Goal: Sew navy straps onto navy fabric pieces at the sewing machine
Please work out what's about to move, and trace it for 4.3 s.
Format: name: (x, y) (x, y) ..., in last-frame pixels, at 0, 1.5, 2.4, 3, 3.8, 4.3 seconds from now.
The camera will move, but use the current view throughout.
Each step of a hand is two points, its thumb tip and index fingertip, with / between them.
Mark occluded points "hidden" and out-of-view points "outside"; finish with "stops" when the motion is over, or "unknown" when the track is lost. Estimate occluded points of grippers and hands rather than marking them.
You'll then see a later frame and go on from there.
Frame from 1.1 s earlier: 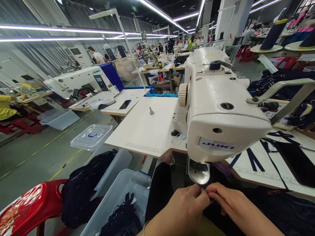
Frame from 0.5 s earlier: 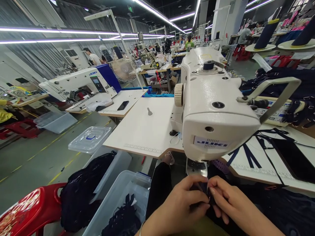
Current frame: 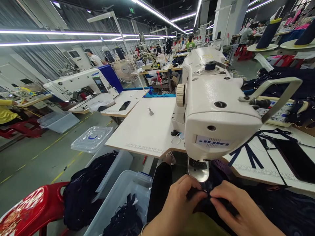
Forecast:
navy fabric garment: (209, 197) (210, 201) (205, 195) (209, 194) (213, 190) (215, 190)
left hand: (205, 193)/(199, 193) (208, 194)/(206, 198) (186, 176)/(184, 169) (200, 188)/(205, 176) (204, 183)/(204, 172) (205, 181)/(203, 167)
right hand: (214, 197)/(210, 198) (213, 194)/(217, 198) (204, 166)/(207, 164) (205, 163)/(205, 155) (205, 157)/(202, 155) (201, 153)/(200, 151)

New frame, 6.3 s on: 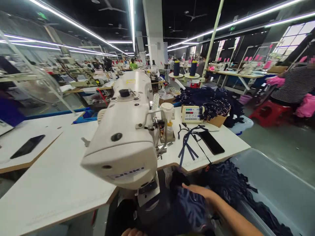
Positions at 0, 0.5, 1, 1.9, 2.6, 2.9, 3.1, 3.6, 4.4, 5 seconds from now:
navy fabric garment: hidden (171, 215) (171, 219) outside (161, 219) (163, 215) (165, 212) (166, 210) (165, 210) (165, 206)

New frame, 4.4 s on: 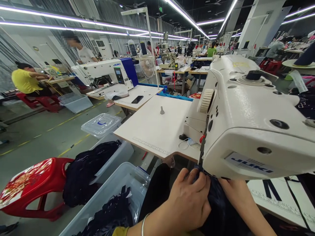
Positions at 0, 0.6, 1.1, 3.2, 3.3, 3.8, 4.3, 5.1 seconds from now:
navy fabric garment: (219, 206) (220, 203) (218, 206) (238, 210) (237, 221) (222, 212) (229, 219) (212, 216)
short navy strap: (274, 191) (274, 191) (274, 191) (274, 191) (274, 191) (271, 182) outside (209, 180)
left hand: (211, 199)/(212, 178) (213, 201)/(213, 180) (210, 201)/(213, 184) (226, 227)/(214, 191) outside/(223, 200) (208, 187)/(207, 184) (215, 194)/(212, 186) (208, 196)/(215, 193)
right hand: (216, 171)/(211, 167) (219, 171)/(214, 173) (217, 173)/(216, 173) (272, 221)/(255, 215) (259, 233)/(247, 230) (269, 177)/(274, 182) outside (218, 178)/(222, 184)

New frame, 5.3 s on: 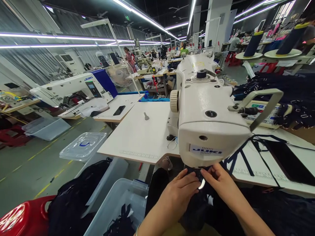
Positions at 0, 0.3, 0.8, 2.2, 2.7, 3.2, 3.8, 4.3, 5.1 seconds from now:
navy fabric garment: (203, 206) (203, 204) (203, 203) (205, 198) (207, 198) (208, 200) stops
left hand: (196, 188)/(204, 185) (197, 189)/(205, 185) (196, 191)/(204, 184) (201, 182)/(201, 171) (209, 192)/(199, 171) (206, 192)/(198, 172) (206, 190)/(201, 173) stops
right hand: (202, 169)/(205, 172) (202, 168)/(204, 171) (202, 168)/(201, 168) (197, 158)/(200, 162) (198, 155)/(198, 158) (200, 156)/(197, 157) (203, 159)/(199, 160) (202, 159)/(198, 161) (200, 158)/(197, 160)

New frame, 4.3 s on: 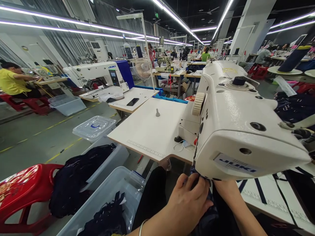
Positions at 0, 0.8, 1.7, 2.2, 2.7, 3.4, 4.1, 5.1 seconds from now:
navy fabric garment: (213, 216) (212, 215) (211, 210) (212, 215) (214, 228) (212, 216) (215, 211) (233, 211)
left hand: (213, 202)/(209, 182) (212, 201)/(210, 182) (208, 200)/(204, 181) (210, 202)/(209, 183) (207, 225)/(190, 230) (203, 202)/(210, 190) (206, 198)/(208, 184) (216, 220)/(211, 187)

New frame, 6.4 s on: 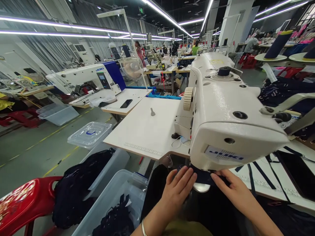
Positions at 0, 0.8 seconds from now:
left hand: (185, 185)/(195, 175) (192, 185)/(202, 178)

